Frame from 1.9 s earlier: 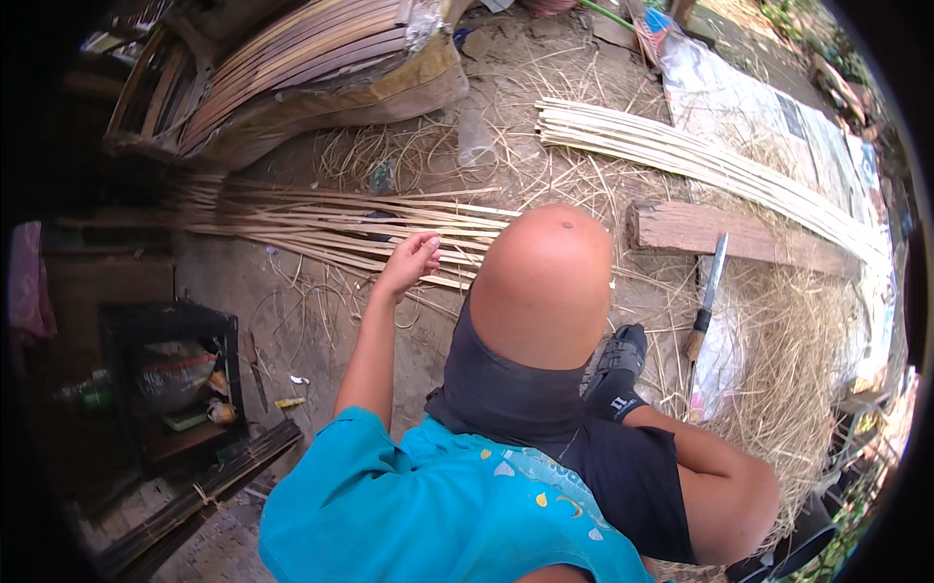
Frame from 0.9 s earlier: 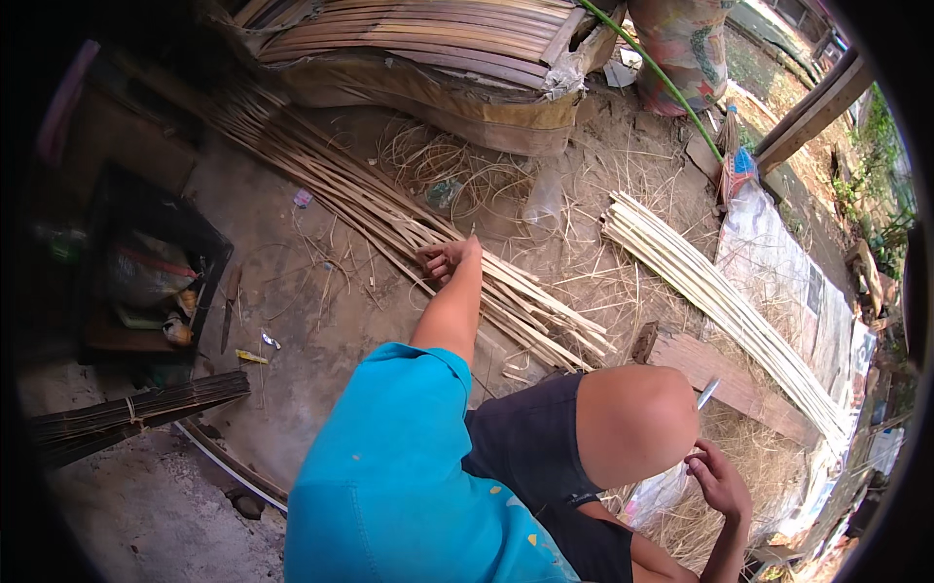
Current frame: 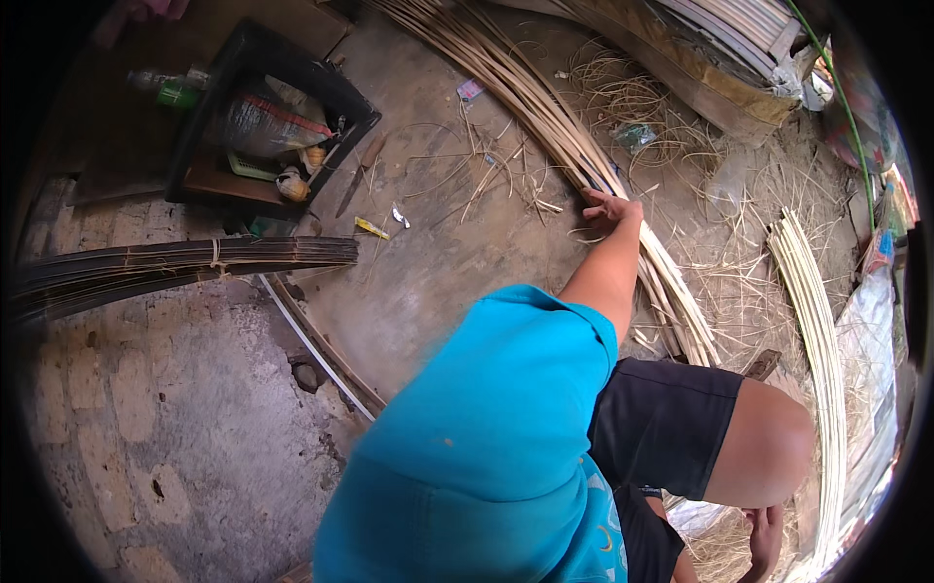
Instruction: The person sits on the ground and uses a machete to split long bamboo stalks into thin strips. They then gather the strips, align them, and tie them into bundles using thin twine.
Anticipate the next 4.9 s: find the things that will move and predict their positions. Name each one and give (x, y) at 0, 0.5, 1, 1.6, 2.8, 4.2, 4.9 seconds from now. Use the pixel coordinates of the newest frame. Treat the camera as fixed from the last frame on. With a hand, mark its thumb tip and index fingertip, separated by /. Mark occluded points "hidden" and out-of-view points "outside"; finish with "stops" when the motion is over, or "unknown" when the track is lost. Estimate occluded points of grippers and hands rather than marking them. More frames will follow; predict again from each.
bundle of dark-backed bamboo strips: (576, 157) (599, 154) (643, 171) (675, 194) (868, 396) (834, 494) (854, 469)
left hand: (639, 207)/(581, 192) (643, 199)/(589, 184) (687, 240)/(655, 231) (618, 138)/(613, 158) (884, 425)/(867, 455) (789, 276)/(818, 258) (792, 173)/(827, 149)
right hand: (763, 500)/(759, 492) (765, 449)/(775, 423) (690, 300)/(721, 250) (776, 455)/(789, 447) (851, 413)/(866, 365) (799, 536)/(843, 495) (832, 507)/(862, 478)

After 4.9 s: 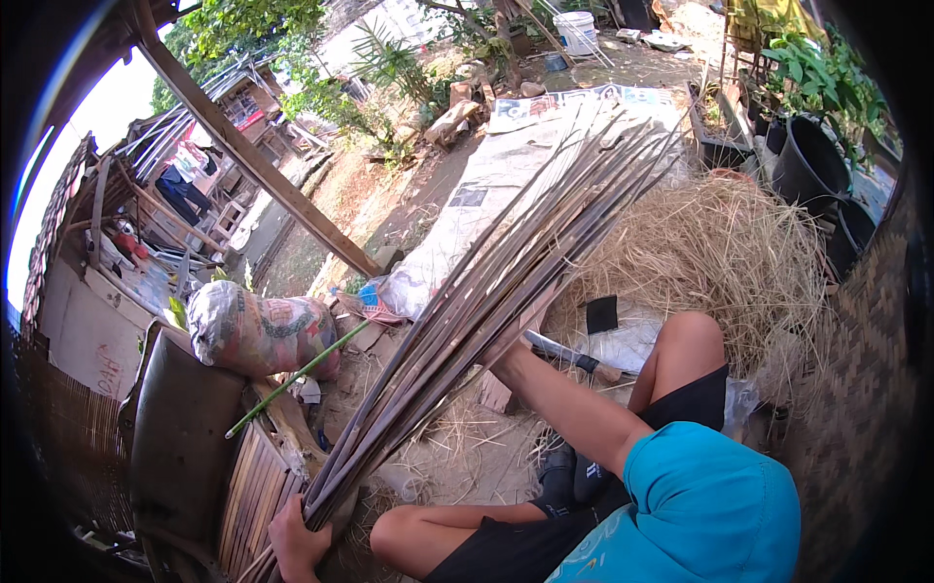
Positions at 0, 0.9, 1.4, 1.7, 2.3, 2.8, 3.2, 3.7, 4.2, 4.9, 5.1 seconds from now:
bundle of dark-backed bamboo strips: (438, 350) (413, 350) (404, 339) (438, 353) (500, 406) (508, 419) (569, 387) (580, 361) (576, 402) (539, 407) (526, 430)
left hand: (328, 526)/(304, 505) (306, 540)/(280, 525) (323, 530)/(295, 515) (385, 545)/(345, 516) outside/(418, 547) outside/(431, 572) (517, 571)/(502, 557) (532, 486)/(557, 485) (550, 516)/(539, 499) (508, 517)/(488, 490) (520, 505)/(495, 476)
right hand: (497, 286)/(458, 284) (473, 320)/(433, 332) (504, 358)/(428, 331) (478, 290)/(436, 283) (520, 295)/(512, 286) (539, 300)/(532, 292) (579, 263)/(585, 256) (591, 314)/(625, 311) (580, 341)/(582, 341) (556, 303)/(583, 288) (529, 395)/(530, 343)

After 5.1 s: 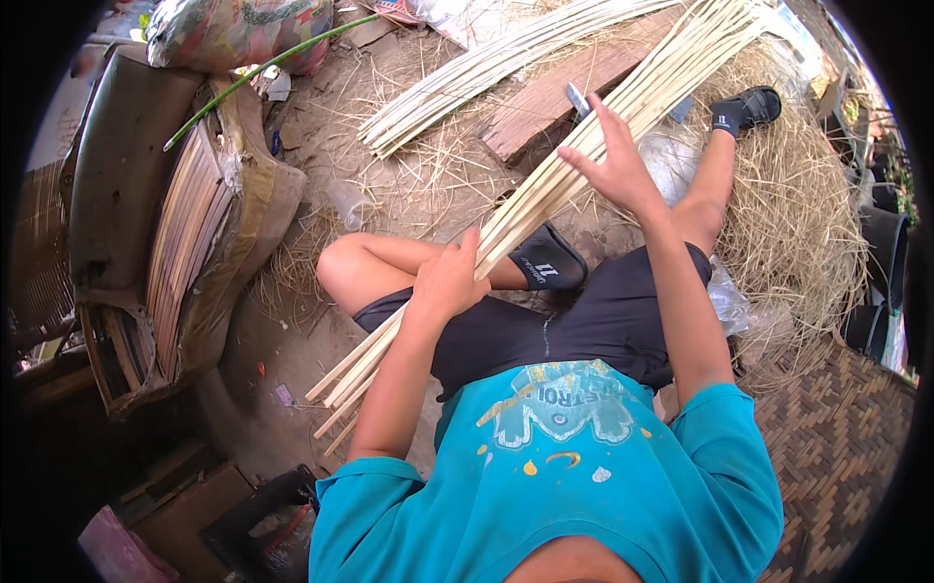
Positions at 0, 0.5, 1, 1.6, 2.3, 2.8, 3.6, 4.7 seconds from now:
bundle of dark-backed bamboo strips: (537, 197) (524, 226) (528, 234) (555, 252) (597, 204) (611, 172) (613, 119) (620, 194)
left hand: (483, 284)/(470, 233) (273, 366)/(273, 363) (292, 384)/(305, 346) (357, 383)/(352, 356) (387, 312)/(378, 303) (527, 318)/(502, 259) (389, 340)/(370, 296) (525, 308)/(497, 251)
right hand: (565, 158)/(596, 102) (504, 269)/(473, 250) (490, 299)/(462, 286) (457, 380)/(439, 370) (449, 320)/(439, 283) (620, 157)/(597, 161) (636, 93)/(609, 89) (642, 166)/(627, 159)

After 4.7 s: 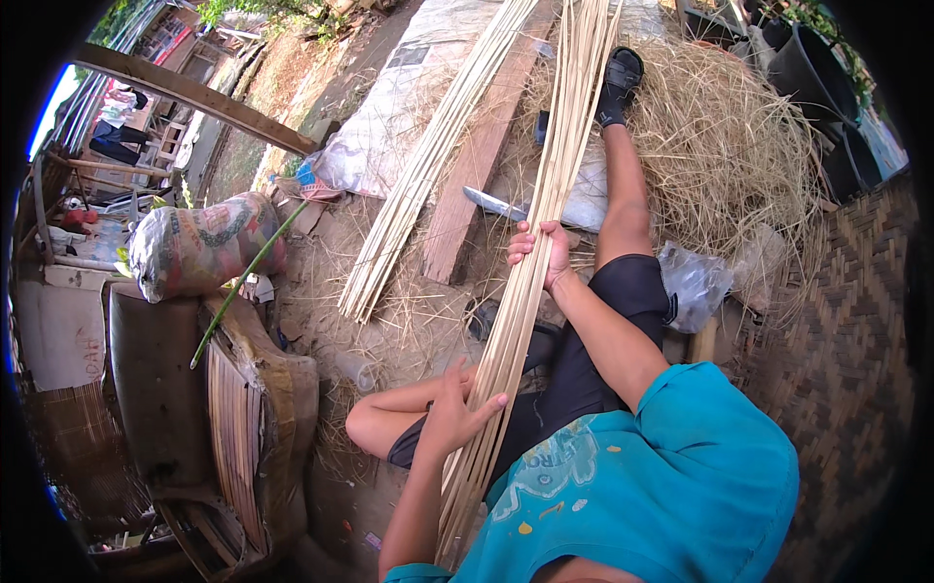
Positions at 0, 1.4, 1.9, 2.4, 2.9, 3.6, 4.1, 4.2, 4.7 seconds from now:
bundle of dark-backed bamboo strips: (533, 262) (532, 291) (530, 309) (526, 319) (514, 338) (535, 289) (540, 287) (540, 288) (551, 278)
left hand: (503, 400)/(463, 366) (542, 311)/(516, 306) (548, 326)/(504, 297) (546, 323)/(500, 292) (477, 421)/(438, 400) (524, 396)/(502, 378) (553, 327)/(554, 330) (552, 324)/(554, 328) (566, 319)/(563, 324)
right hand: (541, 224)/(527, 227) (523, 235)/(524, 239) (535, 225)/(534, 229) (533, 218)/(534, 227) (535, 220)/(533, 226) (543, 224)/(533, 227) (543, 229)/(535, 235) (541, 229)/(533, 235) (550, 217)/(545, 226)

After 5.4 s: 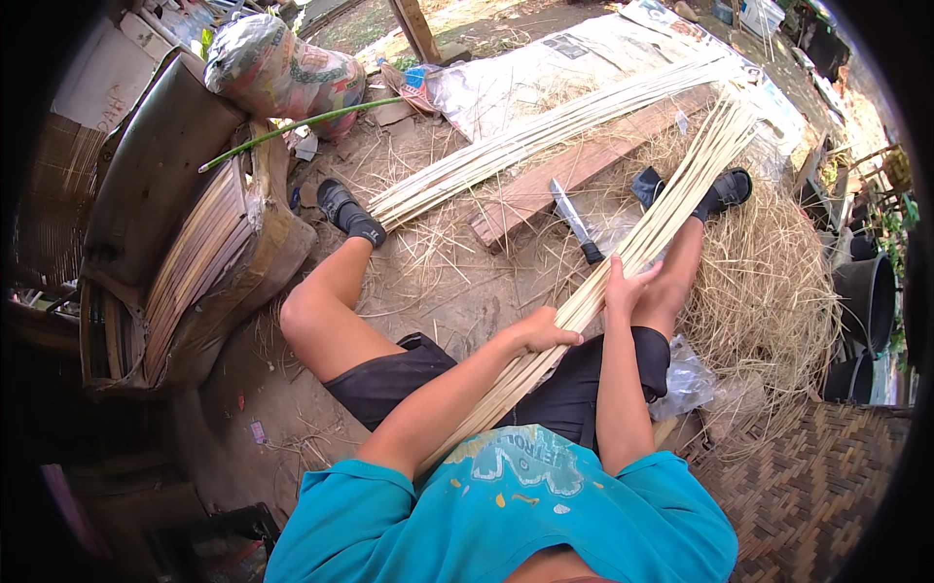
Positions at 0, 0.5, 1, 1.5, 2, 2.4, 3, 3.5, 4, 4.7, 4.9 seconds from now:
bundle of dark-backed bamboo strips: (591, 296) (588, 308) (593, 301) (584, 312) (585, 309) (581, 309) (576, 315) (581, 317) (580, 321) (576, 327) (574, 326)
thin bamboo twine: hidden hidden (543, 87) (483, 211) (492, 216) (634, 270) (593, 380) (593, 330) (581, 336) (582, 362) (577, 361)
left hand: (577, 342)/(567, 335) (580, 344)/(561, 327) (581, 343)/(564, 325) (582, 344)/(566, 323) (581, 344)/(570, 326) (578, 342)/(571, 333) (574, 336)/(568, 329) (575, 343)/(573, 338) (572, 344)/(569, 339) (578, 342)/(573, 353) (578, 344)/(577, 356)
right hand: (622, 253)/(634, 251) (524, 158)/(532, 144) (562, 58)/(549, 62) (478, 194)/(485, 199) (497, 193)/(497, 199) (642, 230)/(631, 213) (562, 337)/(556, 343) (576, 332)/(575, 313) (577, 333)/(567, 329) (616, 346)/(627, 331) (571, 365)/(577, 367)

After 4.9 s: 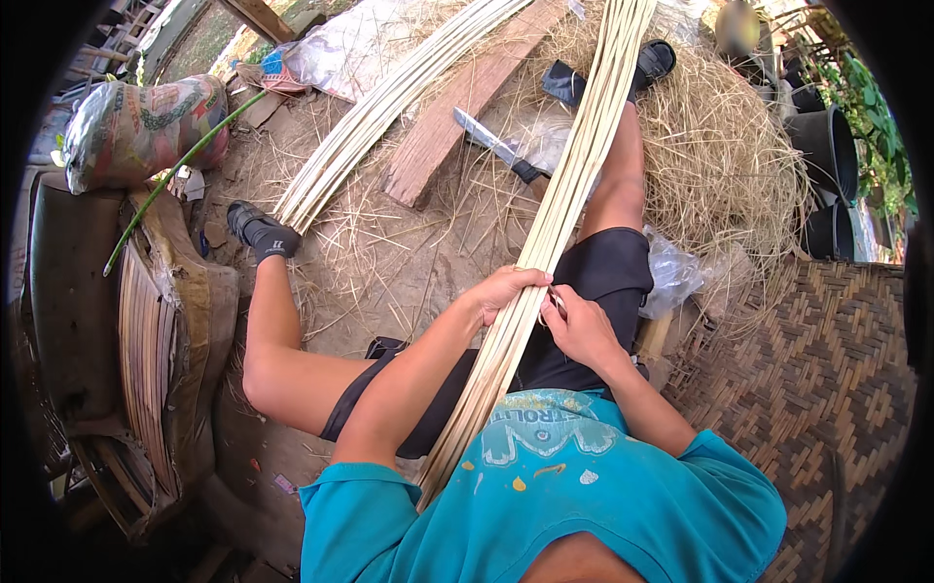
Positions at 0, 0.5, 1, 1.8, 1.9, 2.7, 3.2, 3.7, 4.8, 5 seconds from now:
bundle of dark-backed bamboo strips: (537, 259) (541, 261) (541, 259) (544, 258) (543, 259) (545, 256) (547, 252) (546, 242) (544, 240) (540, 250)
thin bamboo twine: (555, 296) (560, 294) (564, 293) (561, 295) (559, 285) (555, 292) (556, 290) (540, 269) stops
left hand: (549, 278)/(552, 289) (553, 280)/(554, 288) (556, 282)/(554, 289) (554, 283)/(554, 287) (554, 283)/(554, 286) (554, 269)/(553, 284) (549, 259)/(554, 278) (547, 276)/(538, 253) (518, 260)/(520, 270) (519, 267)/(516, 263)
right hand: (551, 305)/(557, 302) (566, 301)/(563, 301) (569, 302)/(568, 308) (571, 306)/(576, 317) (570, 289)/(574, 296) (562, 307)/(560, 313) (564, 289)/(569, 293) (549, 266)/(559, 252) (535, 278)/(534, 272) (549, 257)/(547, 252)

